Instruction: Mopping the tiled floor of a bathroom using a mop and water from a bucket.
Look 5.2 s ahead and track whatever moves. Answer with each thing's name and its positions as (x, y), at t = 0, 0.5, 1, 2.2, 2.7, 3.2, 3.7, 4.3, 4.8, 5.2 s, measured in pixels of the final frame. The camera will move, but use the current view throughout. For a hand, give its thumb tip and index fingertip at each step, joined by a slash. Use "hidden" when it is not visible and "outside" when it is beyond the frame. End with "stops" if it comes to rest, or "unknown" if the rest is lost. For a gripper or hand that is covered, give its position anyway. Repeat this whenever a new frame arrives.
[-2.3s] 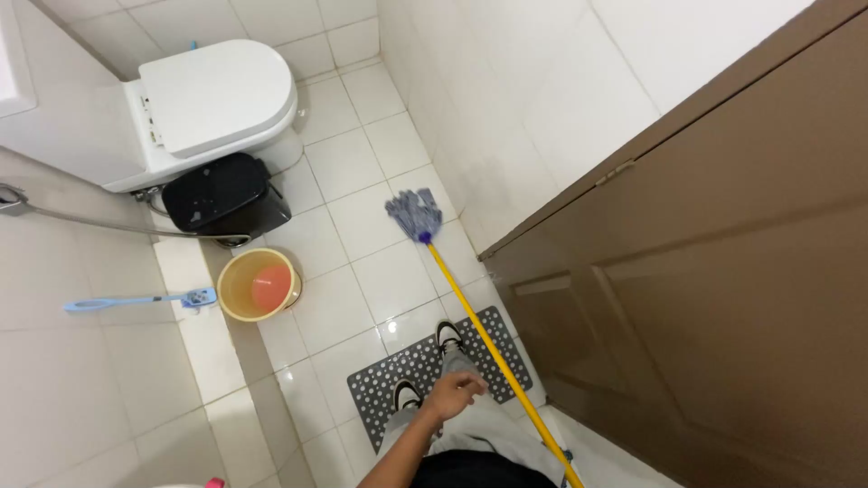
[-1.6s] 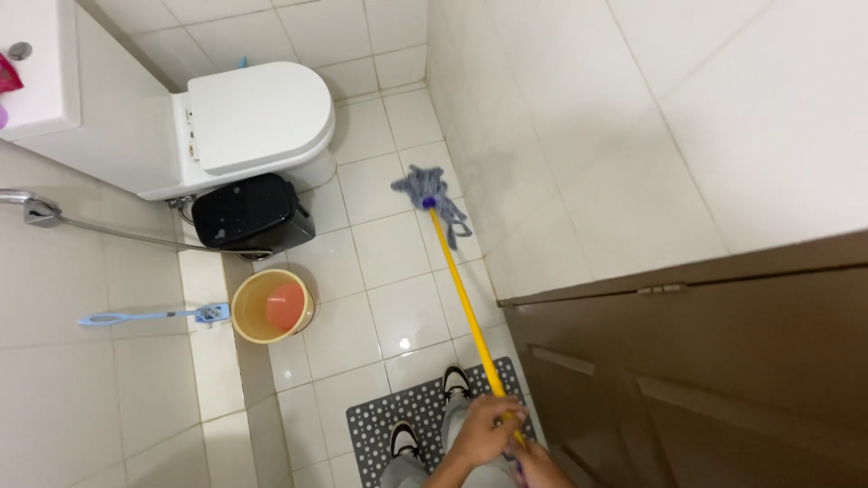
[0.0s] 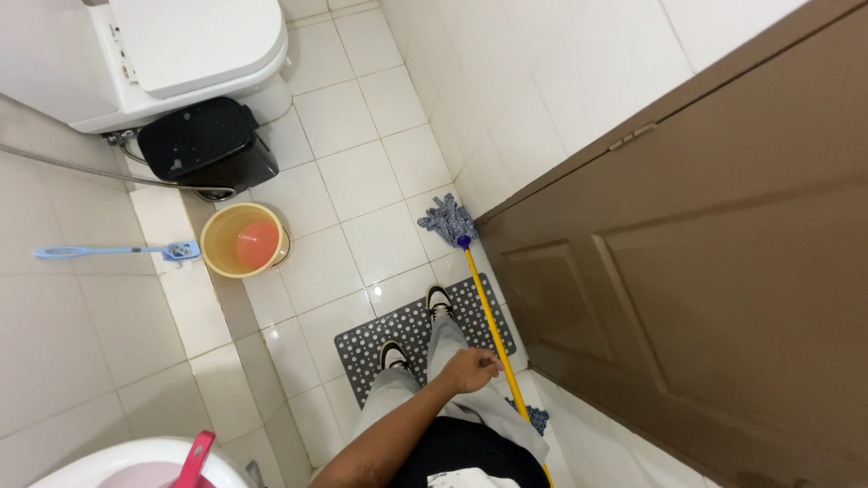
string mop with yellow handle: hidden hidden (488, 229) (415, 302) (353, 343) (303, 464) outside outside outside outside
left hand: (496, 370)/(499, 369) (517, 349)/(517, 351) (504, 323)/(507, 327) (481, 344)/(463, 334) (447, 310)/(435, 326) (379, 345)/(389, 363) (388, 473)/(403, 481) (356, 439)/(369, 448) outside outside

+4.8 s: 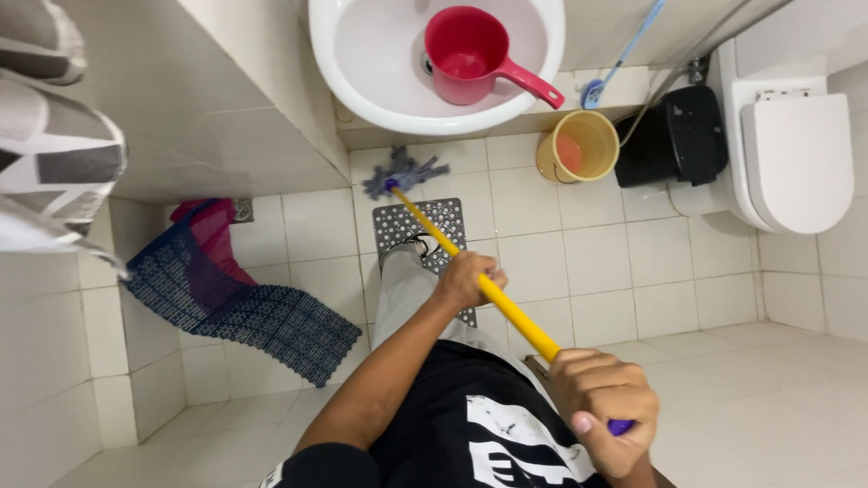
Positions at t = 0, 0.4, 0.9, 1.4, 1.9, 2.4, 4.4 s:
string mop with yellow handle: (441, 239) (433, 241) (553, 268) (640, 372) (689, 470) (691, 404) (602, 355)
left hand: (505, 274)/(486, 282) (487, 282)/(466, 290) (562, 332)/(542, 331) (587, 433)/(573, 420) outside/(599, 473) (595, 419)/(590, 406) (534, 391)/(534, 404)
right hand: (577, 416)/(601, 427) (555, 404)/(590, 419) outside outside outside outside (465, 399)/(461, 395)

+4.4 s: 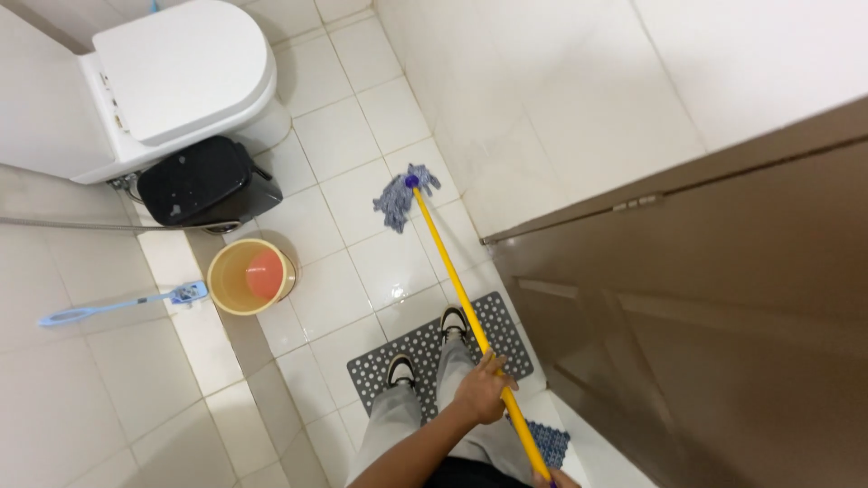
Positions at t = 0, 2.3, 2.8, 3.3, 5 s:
string mop with yellow handle: (452, 274) hidden hidden (436, 199) hidden
left hand: (497, 402)/(513, 391) (493, 380)/(498, 372) (484, 414)/(487, 412) (483, 338)/(488, 329) (459, 367)/(464, 360)

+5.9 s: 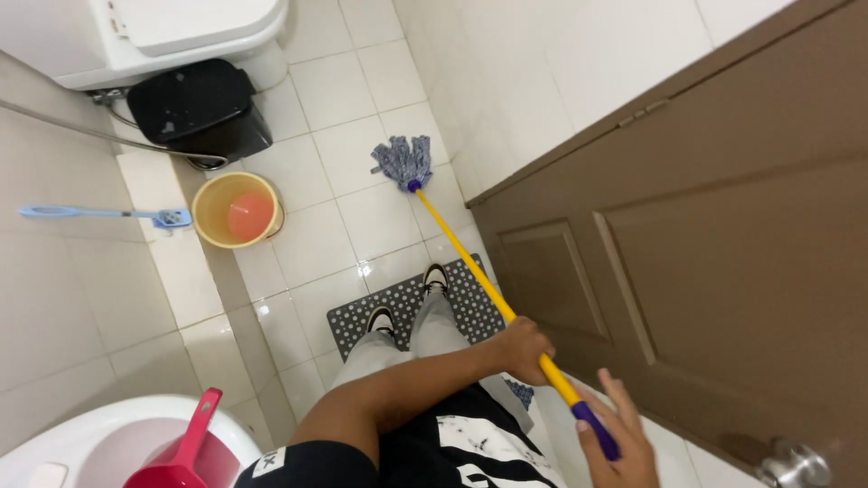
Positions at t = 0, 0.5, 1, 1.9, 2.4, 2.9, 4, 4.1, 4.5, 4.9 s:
string mop with yellow handle: (465, 256) (500, 337) (470, 330) (450, 114) (494, 273) (488, 268) (501, 236) (513, 274) (546, 328) (474, 338)
left hand: (548, 381)/(536, 369) (585, 477)/(578, 459) (539, 434)/(533, 426) (463, 248)/(466, 243) (493, 334)/(493, 335) (497, 345)/(500, 347) (547, 328)/(550, 321) (541, 358)/(546, 347) (617, 420)/(584, 407) (563, 375)/(543, 380)
right hand: (590, 421)/(589, 398) outside outside (500, 230)/(502, 247) (562, 457)/(565, 465) (536, 451)/(539, 455) (574, 394)/(566, 406) (598, 456)/(589, 456) outside outside

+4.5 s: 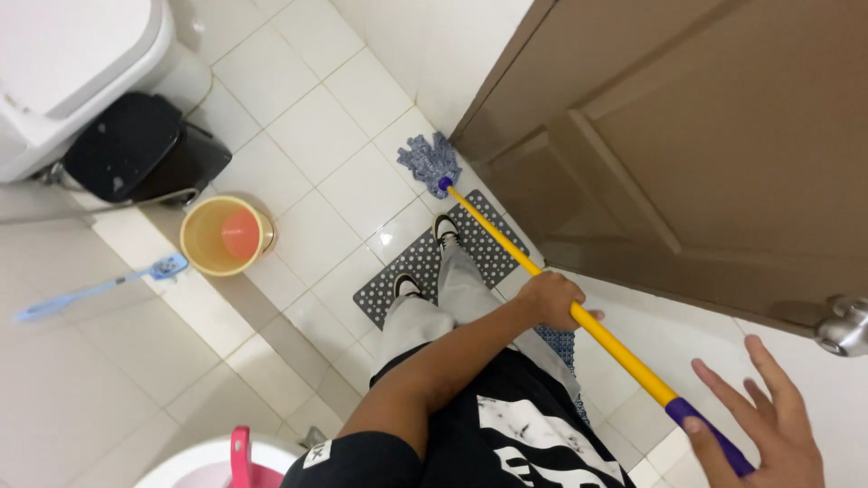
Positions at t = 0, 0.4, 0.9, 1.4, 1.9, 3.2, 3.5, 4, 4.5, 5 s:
string mop with yellow handle: (509, 247) (413, 286) (310, 360) (466, 239) (386, 301) (496, 197) (396, 264) (289, 355) (464, 269) (495, 273)
left hand: (600, 319)/(565, 315) (526, 293)/(510, 303) (409, 305)/(402, 307) (583, 236)/(578, 227) (506, 271)/(501, 273) (560, 185)/(545, 205) (475, 233)/(468, 240) (373, 293)/(365, 305) (570, 260)/(568, 244) (587, 259)/(570, 271)
right hand: (696, 418)/(693, 376) (660, 449)/(684, 434) (465, 340)/(491, 340) (733, 283)/(779, 286) (608, 370)/(665, 332) (650, 207)/(683, 223) (509, 289)/(542, 288) (378, 368)/(410, 355) (773, 300)/(789, 318) (674, 422)/(695, 425)

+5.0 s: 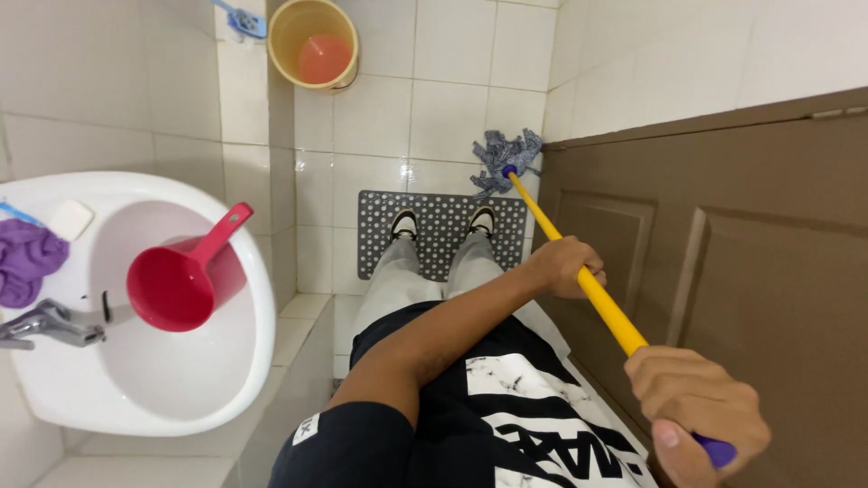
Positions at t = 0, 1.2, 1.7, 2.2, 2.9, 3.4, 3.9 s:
string mop with yellow handle: (549, 229) (564, 235) (488, 249) (236, 354) (221, 413) (228, 369) (210, 485)
left hand: (603, 284)/(581, 283) (611, 282)/(600, 279) (564, 268)/(541, 276) (338, 291)/(338, 307) (316, 330)/(319, 347) (331, 296)/(327, 316) (302, 399)/(302, 417)
right hand: (660, 415)/(658, 432) (740, 448)/(752, 460) (644, 461)/(662, 457) outside/(321, 468) outside/(244, 481) outside outside

